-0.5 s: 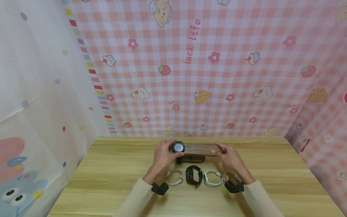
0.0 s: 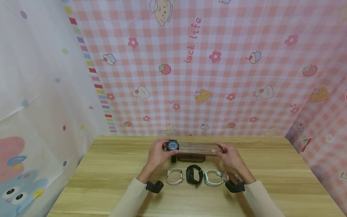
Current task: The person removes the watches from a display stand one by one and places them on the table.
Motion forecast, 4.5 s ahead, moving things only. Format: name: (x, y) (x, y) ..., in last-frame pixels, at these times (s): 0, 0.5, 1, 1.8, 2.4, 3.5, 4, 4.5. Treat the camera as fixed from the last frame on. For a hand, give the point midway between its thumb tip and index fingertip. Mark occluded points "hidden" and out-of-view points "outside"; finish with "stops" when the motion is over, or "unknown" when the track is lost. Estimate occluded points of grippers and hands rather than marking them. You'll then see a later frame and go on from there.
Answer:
black round-faced watch: (172, 146) (168, 146) (163, 146) (155, 150) (154, 159) (157, 171) stops
left hand: (174, 143) (170, 143) (166, 145) (158, 148) (158, 157) (161, 169) stops

